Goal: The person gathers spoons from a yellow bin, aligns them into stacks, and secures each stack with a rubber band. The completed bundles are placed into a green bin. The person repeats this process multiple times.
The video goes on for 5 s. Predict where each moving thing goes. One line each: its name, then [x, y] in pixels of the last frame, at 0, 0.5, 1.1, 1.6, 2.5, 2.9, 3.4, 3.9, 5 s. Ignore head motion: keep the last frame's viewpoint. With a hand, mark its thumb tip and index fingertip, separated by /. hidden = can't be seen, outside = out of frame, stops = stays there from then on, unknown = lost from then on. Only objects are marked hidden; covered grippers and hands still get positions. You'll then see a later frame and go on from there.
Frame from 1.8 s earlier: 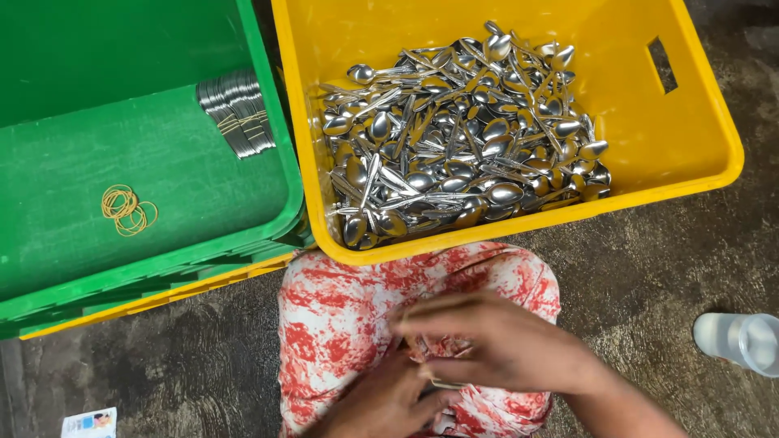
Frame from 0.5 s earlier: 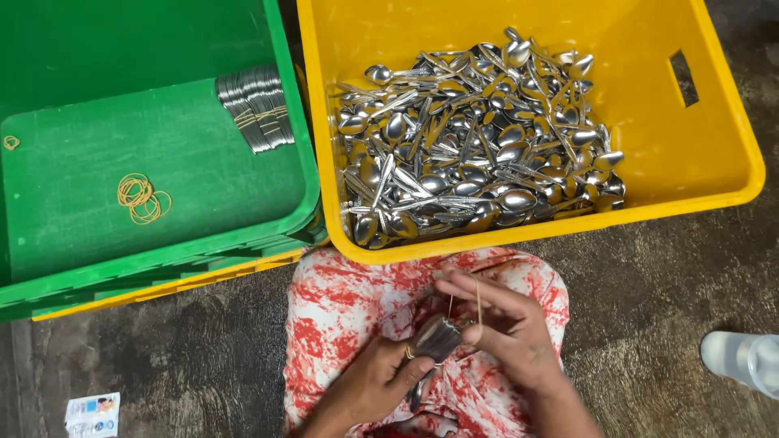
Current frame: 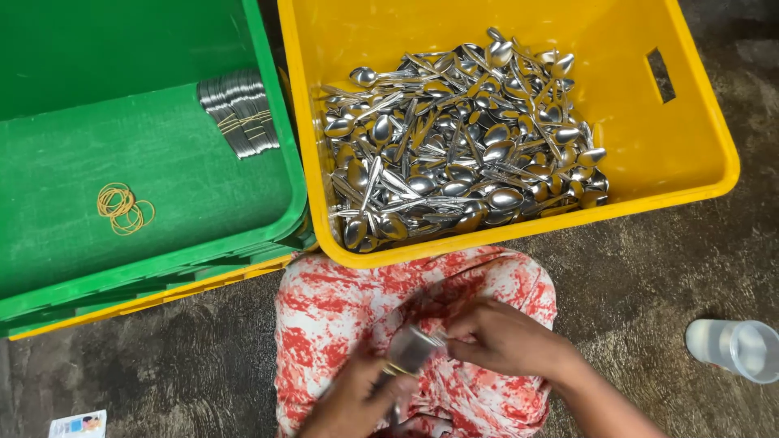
stack of nested metal spoons: [405, 359] [390, 331] [424, 337] [436, 369] [407, 347] [415, 337] [419, 340] [427, 357] [433, 374]
yellow rubber band: [404, 367] [400, 336] [459, 329] [428, 363] [428, 340] [421, 343] [401, 349] [409, 365] [422, 376]
left hand: [404, 380]/[409, 382] [365, 302]/[405, 301] [425, 356]/[429, 371] [424, 398]/[414, 402] [392, 353]/[424, 359] [418, 354]/[410, 351] [421, 357]/[408, 363] [430, 372]/[406, 371] [415, 397]/[403, 389]
right hand: [446, 352]/[455, 359] [497, 422]/[503, 431] [485, 311]/[469, 271] [442, 340]/[437, 347] [474, 312]/[460, 323] [454, 328]/[437, 300] [440, 348]/[440, 327] [449, 363]/[442, 339] [436, 399]/[419, 364]

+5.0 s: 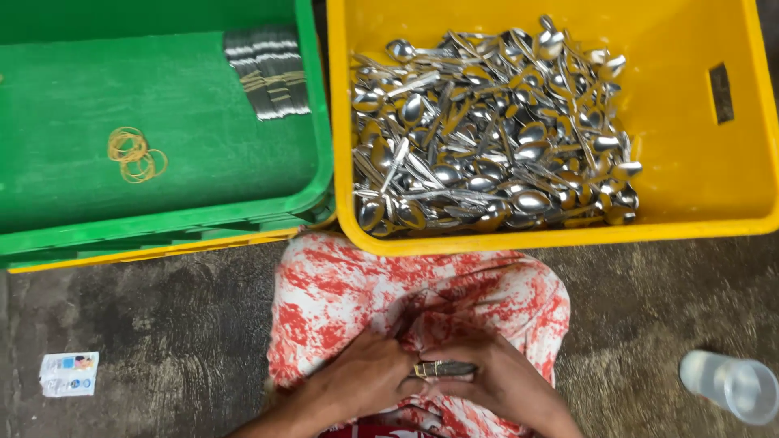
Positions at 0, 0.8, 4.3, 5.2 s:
stack of nested metal spoons: [438, 369] [340, 254] [222, 60] [222, 60]
yellow rubber band: [426, 369] [355, 269] [227, 68] [227, 68]
left hand: [415, 388]/[403, 378] [282, 235]/[312, 210] unknown
right hand: [440, 395]/[426, 357] [379, 330]/[354, 304] [459, 75]/[455, 62] [417, 68]/[409, 60]

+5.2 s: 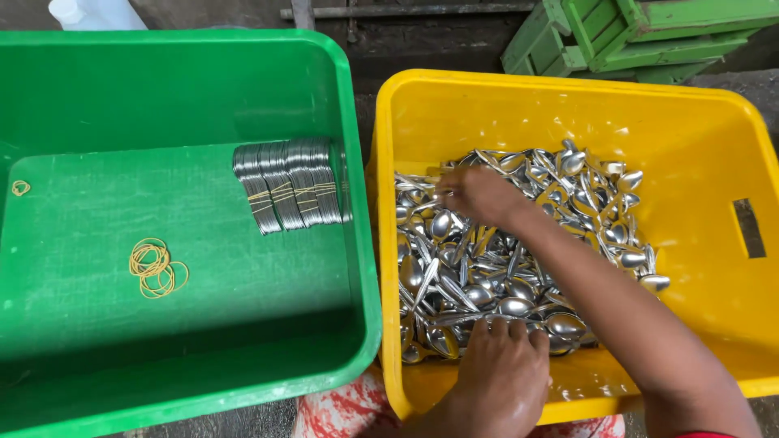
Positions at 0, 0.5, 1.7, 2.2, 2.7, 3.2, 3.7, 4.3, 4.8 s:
loose bunch of metal spoons: hidden hidden [629, 196] [587, 195] [615, 206] [639, 198] [653, 188] [625, 205] [608, 198]
left hand: [543, 377]/[525, 349] [489, 310]/[474, 279] [469, 188]/[456, 197] [566, 246]/[538, 243] [607, 208]/[623, 192] [588, 231]/[613, 230] [495, 177]/[476, 164] [500, 175]/[477, 177] [559, 186]/[560, 191]
right hand: [447, 200]/[438, 190] [473, 223]/[470, 216] [617, 155]/[601, 155] [619, 155]/[609, 134] [671, 139]/[647, 130] [654, 138]/[647, 136] [675, 154]/[690, 133] [632, 146]/[628, 144] [626, 144]/[611, 133]

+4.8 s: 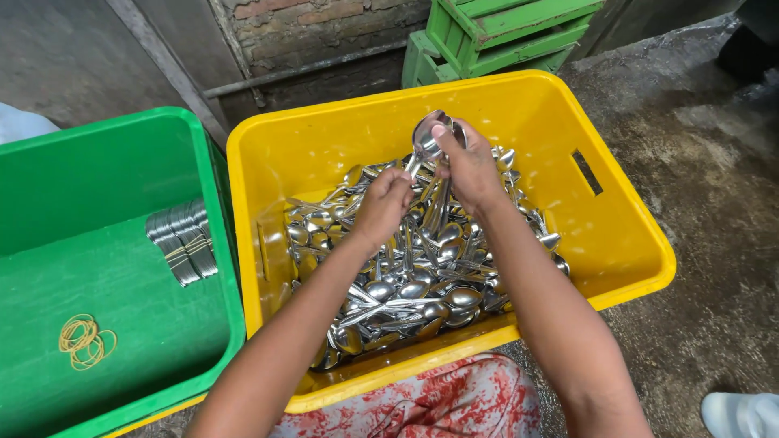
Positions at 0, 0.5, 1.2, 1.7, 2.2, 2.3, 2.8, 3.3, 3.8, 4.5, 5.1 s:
loose bunch of metal spoons: [446, 176] [450, 176] [459, 170] [472, 157] [471, 172] [450, 180] [468, 171] [475, 156] [481, 161] [448, 183] [466, 166]
left hand: [405, 177]/[415, 181] [414, 171]/[435, 193] [426, 194]/[436, 213] [422, 194]/[425, 200] [415, 184]/[421, 188] [422, 190]/[426, 195] [408, 164]/[414, 174] [408, 184]/[394, 183] [399, 213]/[392, 223] [410, 195]/[414, 204] [419, 210]/[415, 201]
right hand: [436, 129]/[429, 123] [429, 136]/[431, 131] [432, 138]/[438, 127] [469, 111]/[465, 110] [456, 127]/[463, 120] [433, 147]/[440, 138] [469, 114]/[469, 108] [494, 107]/[493, 104] [473, 117]/[483, 110] [438, 149]/[443, 133] [471, 135]/[481, 115]

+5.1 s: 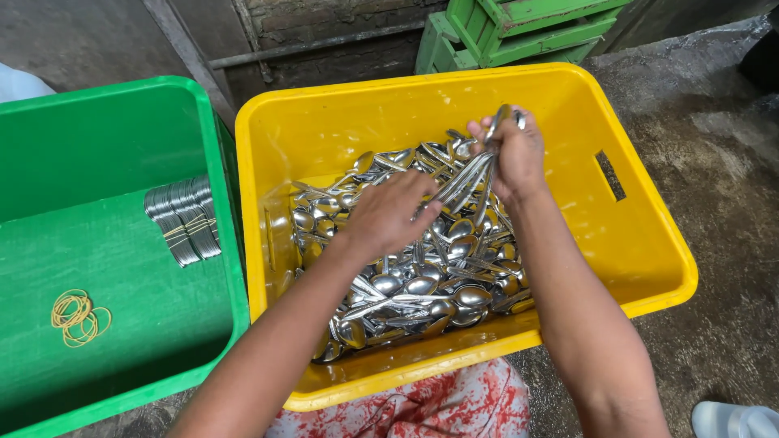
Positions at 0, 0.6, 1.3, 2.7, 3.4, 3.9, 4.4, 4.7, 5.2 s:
loose bunch of metal spoons: [483, 162] [493, 160] [484, 174] [492, 149] [499, 143] [467, 164] [453, 186] [478, 163] [501, 164]
left hand: [431, 205]/[427, 194] [401, 224]/[377, 218] [342, 196]/[330, 203] [419, 172]/[435, 187] [418, 172]/[433, 190] [429, 182]/[442, 211] [423, 189]/[435, 227] [374, 191]/[372, 181] [410, 135]/[430, 182]
right hand: [492, 130]/[504, 108] [491, 119]/[496, 102] [471, 123]/[474, 117] [523, 102]/[535, 83] [526, 105]/[543, 87] [468, 131]/[475, 117] [422, 157]/[433, 134] [478, 114]/[484, 103] [501, 106]/[508, 104]

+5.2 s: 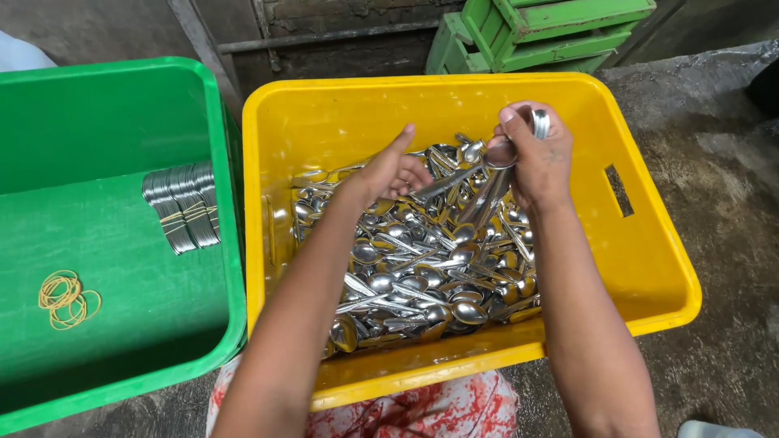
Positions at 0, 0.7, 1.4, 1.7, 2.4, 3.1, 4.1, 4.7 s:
loose bunch of metal spoons: [504, 168] [530, 160] [484, 185] [482, 177] [491, 187] [493, 170] [481, 200] [506, 176]
left hand: [414, 132]/[431, 181] [396, 172]/[396, 172] [450, 148]/[447, 140] [414, 175]/[409, 176] [388, 224]/[373, 227] [436, 168]/[439, 177] [452, 163]/[455, 165] [382, 240]/[377, 230]
right hand: [509, 109]/[516, 107] [554, 98]/[570, 90] [449, 161]/[467, 133] [473, 141]/[480, 114] [472, 131]/[486, 133] [505, 121]/[520, 110] [455, 181]/[461, 152] [495, 132]/[500, 121]

